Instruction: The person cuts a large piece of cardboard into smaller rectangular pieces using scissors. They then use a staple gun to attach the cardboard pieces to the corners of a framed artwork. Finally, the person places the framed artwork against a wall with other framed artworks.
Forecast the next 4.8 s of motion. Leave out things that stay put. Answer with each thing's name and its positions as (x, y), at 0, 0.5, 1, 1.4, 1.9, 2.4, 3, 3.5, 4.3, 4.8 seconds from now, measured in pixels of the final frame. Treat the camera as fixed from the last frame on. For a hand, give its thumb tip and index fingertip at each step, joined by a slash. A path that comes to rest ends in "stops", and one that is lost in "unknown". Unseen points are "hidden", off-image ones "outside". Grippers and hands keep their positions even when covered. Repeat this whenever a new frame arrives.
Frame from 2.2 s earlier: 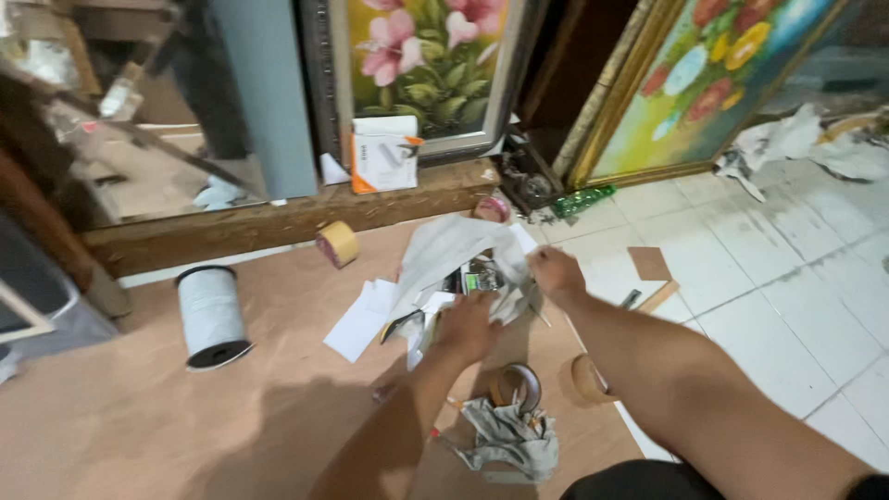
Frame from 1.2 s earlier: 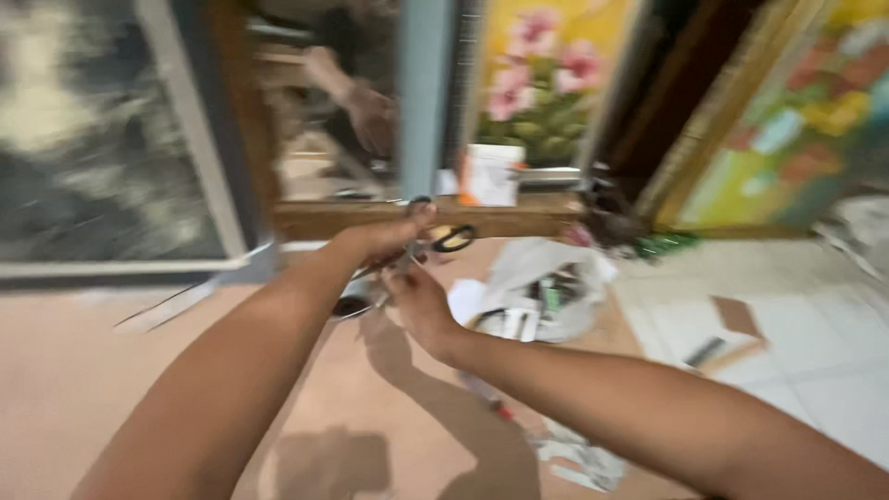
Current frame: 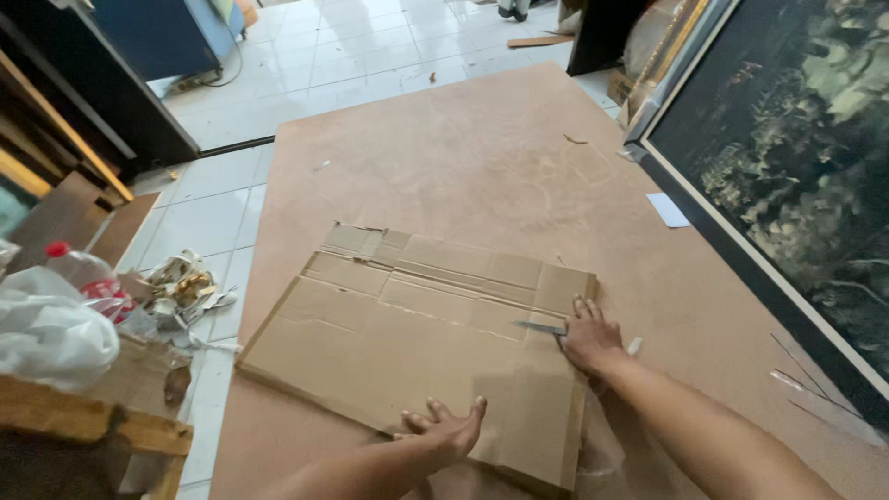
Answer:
black-handled scissors: (551, 329) (568, 344) (614, 309) (607, 297) (490, 336) (528, 293) (569, 265) (593, 353) (558, 410) (560, 388)
large flattened cardboard box: (424, 347) (492, 266) (505, 258) (460, 259) (458, 260) (407, 265) (423, 273) (460, 267) stops
left hand: (485, 403)/(426, 408) (507, 419)/(517, 362) (530, 385)/(532, 357) (365, 339)/(354, 328) (383, 374)/(362, 357) (515, 371)/(515, 356) (463, 396)/(439, 368) (511, 385)/(515, 348) (510, 390)/(509, 351) (511, 389)/(507, 357)
right hand: (562, 342)/(566, 327) (566, 366)/(574, 356) (593, 341)/(603, 327) (621, 318)/(619, 303) (494, 360)/(489, 332) (533, 316)/(524, 312) (571, 289)/(562, 280) (571, 358)/(577, 370) (539, 410)/(552, 438) (537, 386)/(550, 416)

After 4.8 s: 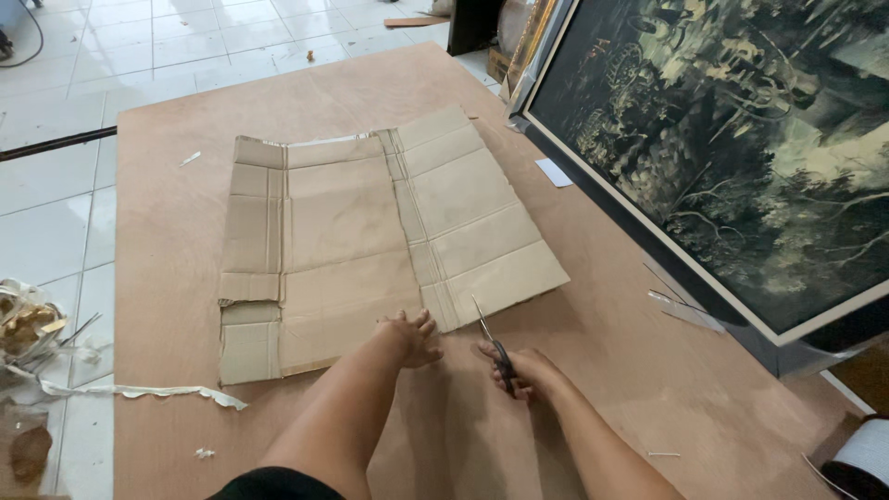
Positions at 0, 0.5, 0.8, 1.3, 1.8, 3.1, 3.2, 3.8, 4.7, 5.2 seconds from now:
black-handled scissors: (495, 347) (493, 346) (492, 336) (489, 329) (486, 315) (485, 317) (483, 317) (485, 332) (476, 324) (476, 324)
left hand: (447, 360)/(437, 331) (451, 362)/(437, 333) (449, 362)/(437, 332) (449, 369)/(439, 334) (448, 369)/(442, 335) (473, 329)/(473, 325) (474, 329)/(474, 324) (457, 341)/(464, 337) (448, 343)/(463, 334) (444, 348)/(462, 338)
right hand: (474, 350)/(488, 376) (493, 352)/(495, 377) (467, 337)/(490, 365) (473, 332)/(487, 358) (463, 322)/(488, 341) (475, 316)/(488, 341) (472, 314)/(487, 337) (482, 336)/(490, 357) (463, 317)/(475, 343) (462, 323)/(471, 346)

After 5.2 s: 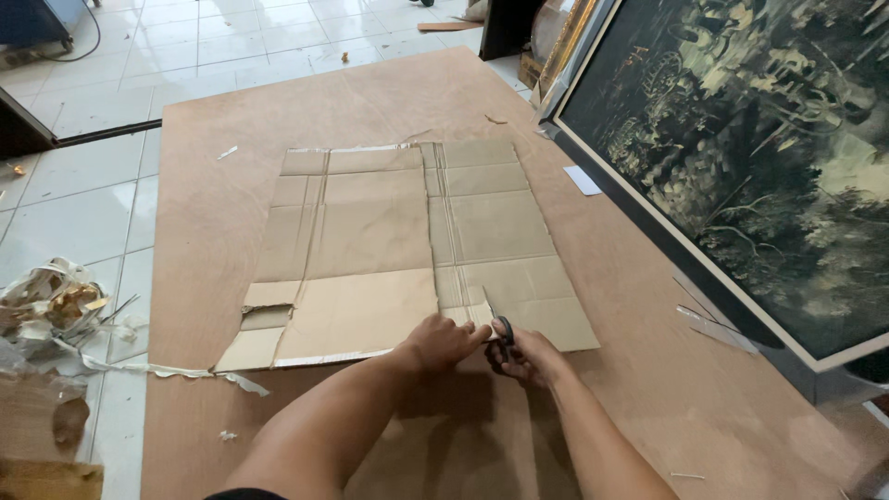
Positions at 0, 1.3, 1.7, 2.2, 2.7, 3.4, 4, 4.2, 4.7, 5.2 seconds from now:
black-handled scissors: (497, 326) (498, 328) (496, 335) (496, 339) (495, 339) (495, 346) (496, 334) (496, 340) (492, 327) (496, 343)
large flattened cardboard box: (406, 260) (407, 274) (404, 279) (402, 285) (406, 291) (405, 305) (399, 304) (399, 307) (401, 308) (398, 321)
left hand: (463, 349)/(482, 340) (466, 364)/(483, 354) (466, 373)/(483, 363) (475, 391)/(491, 377) (472, 400)/(497, 386) (467, 355)/(478, 329) (402, 381)/(412, 348) (425, 340)/(416, 322) (430, 342)/(421, 312) (431, 332)/(423, 320)
right hand: (484, 325)/(491, 349) (476, 320)/(493, 352) (476, 334)/(490, 358) (474, 345)/(489, 363) (470, 349)/(490, 368) (481, 354)/(495, 381) (478, 337)/(493, 359) (485, 344)/(500, 364) (476, 327)/(485, 355) (483, 341)/(488, 365)

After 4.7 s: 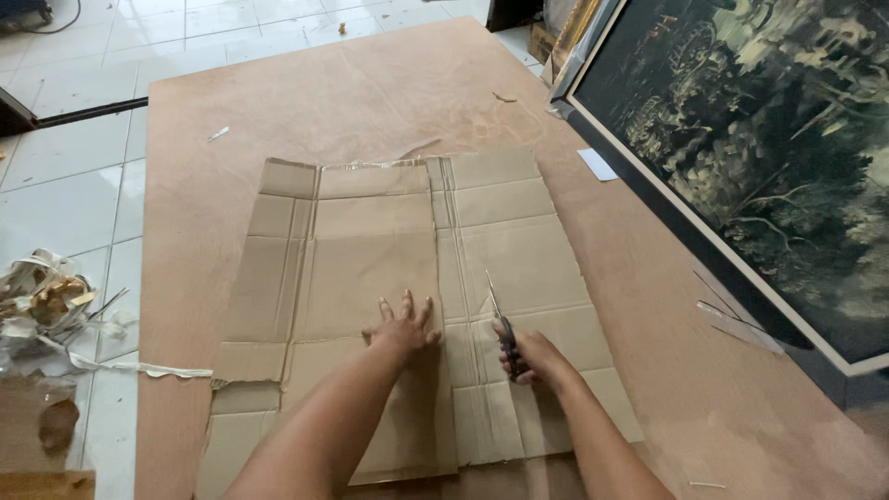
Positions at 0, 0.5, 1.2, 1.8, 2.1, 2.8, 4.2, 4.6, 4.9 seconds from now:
black-handled scissors: (503, 325) (507, 341) (503, 325) (508, 333) (504, 325) (503, 312) (507, 290) (512, 284) (505, 274)
large flattened cardboard box: (407, 303) (404, 317) (404, 319) (407, 333) (405, 338) (405, 339) (411, 338) (413, 336) (412, 331)
left hand: (437, 339)/(428, 307) (438, 329)/(429, 315) (444, 344)/(442, 316) (456, 335)/(449, 306) (448, 340)/(449, 310) (458, 349)/(453, 314) (468, 314)/(465, 295) (465, 280)/(463, 261) (465, 283)/(465, 260)
right hand: (486, 326)/(495, 354) (493, 340)/(498, 364) (489, 325)/(499, 350) (499, 342)/(509, 360) (486, 325)/(500, 349) (486, 317)/(498, 339) (487, 284)/(497, 312) (494, 283)/(503, 307) (486, 274)/(498, 297)

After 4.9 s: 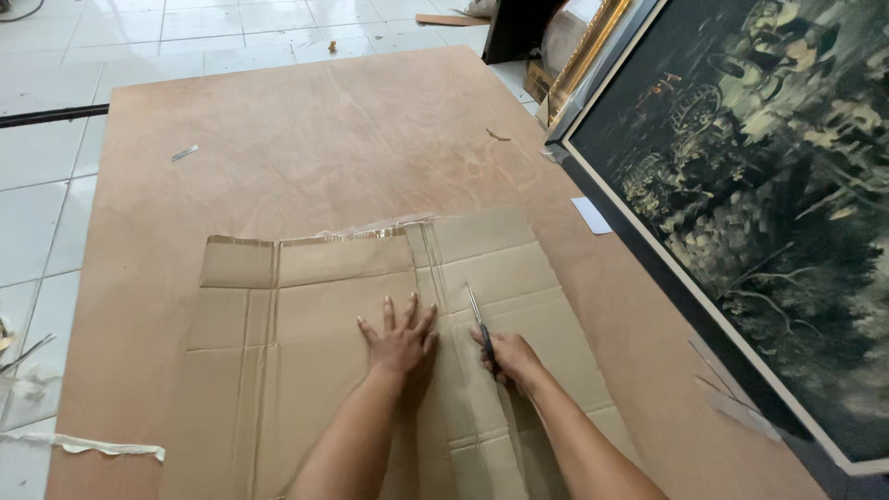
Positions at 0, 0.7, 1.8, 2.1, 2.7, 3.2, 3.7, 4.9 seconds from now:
black-handled scissors: (482, 331) (487, 321) (483, 307) (479, 293) (467, 278) (461, 266) (458, 255) (581, 352)
large flattened cardboard box: (378, 389) (387, 368) (384, 354) (385, 357) (380, 358) (377, 352) (378, 354) (322, 377)
left hand: (439, 337)/(440, 309) (461, 341)/(447, 304) (463, 326)/(440, 316) (462, 331)/(438, 321) (458, 334)/(439, 323) (457, 334)/(434, 323) (458, 334)/(437, 324) (510, 348)/(487, 355)
right hand: (462, 330)/(473, 354) (481, 337)/(499, 355) (472, 317)/(490, 331) (464, 297)/(482, 317) (454, 283)/(470, 308) (449, 272)/(466, 297) (444, 258)/(456, 278) (582, 397)/(608, 381)

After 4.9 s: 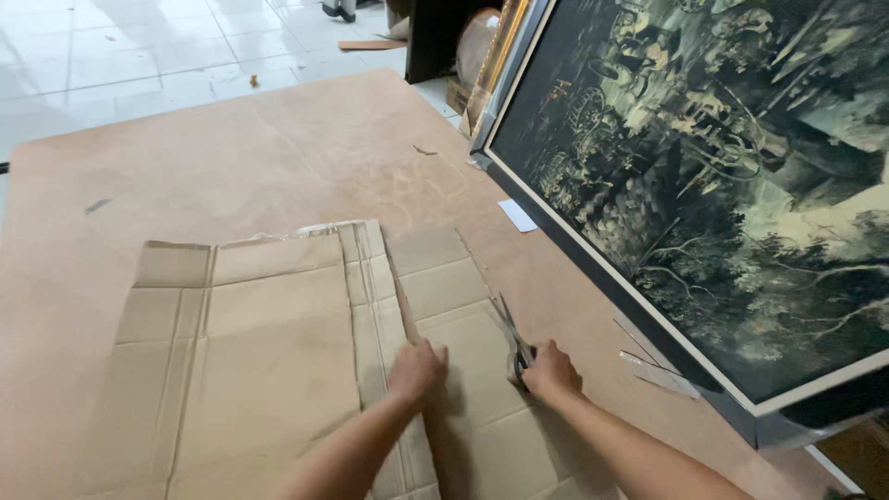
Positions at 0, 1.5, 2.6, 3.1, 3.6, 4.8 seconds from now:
black-handled scissors: (515, 340) (502, 367) (534, 445) (523, 446) (524, 464) (532, 463)
long cardboard strip: (479, 368) (347, 419) (351, 411) (350, 425) (349, 428) (347, 462)
left hand: (448, 346)/(429, 357) (462, 403)/(488, 461) (470, 417)/(475, 422) (473, 422)/(473, 427) (476, 436)/(475, 431) (493, 454)/(480, 443)
right hand: (520, 382)/(543, 364) (483, 359)/(486, 362) (526, 464)/(520, 471) (515, 467)/(514, 476) (511, 481)/outside (513, 474)/(535, 496)

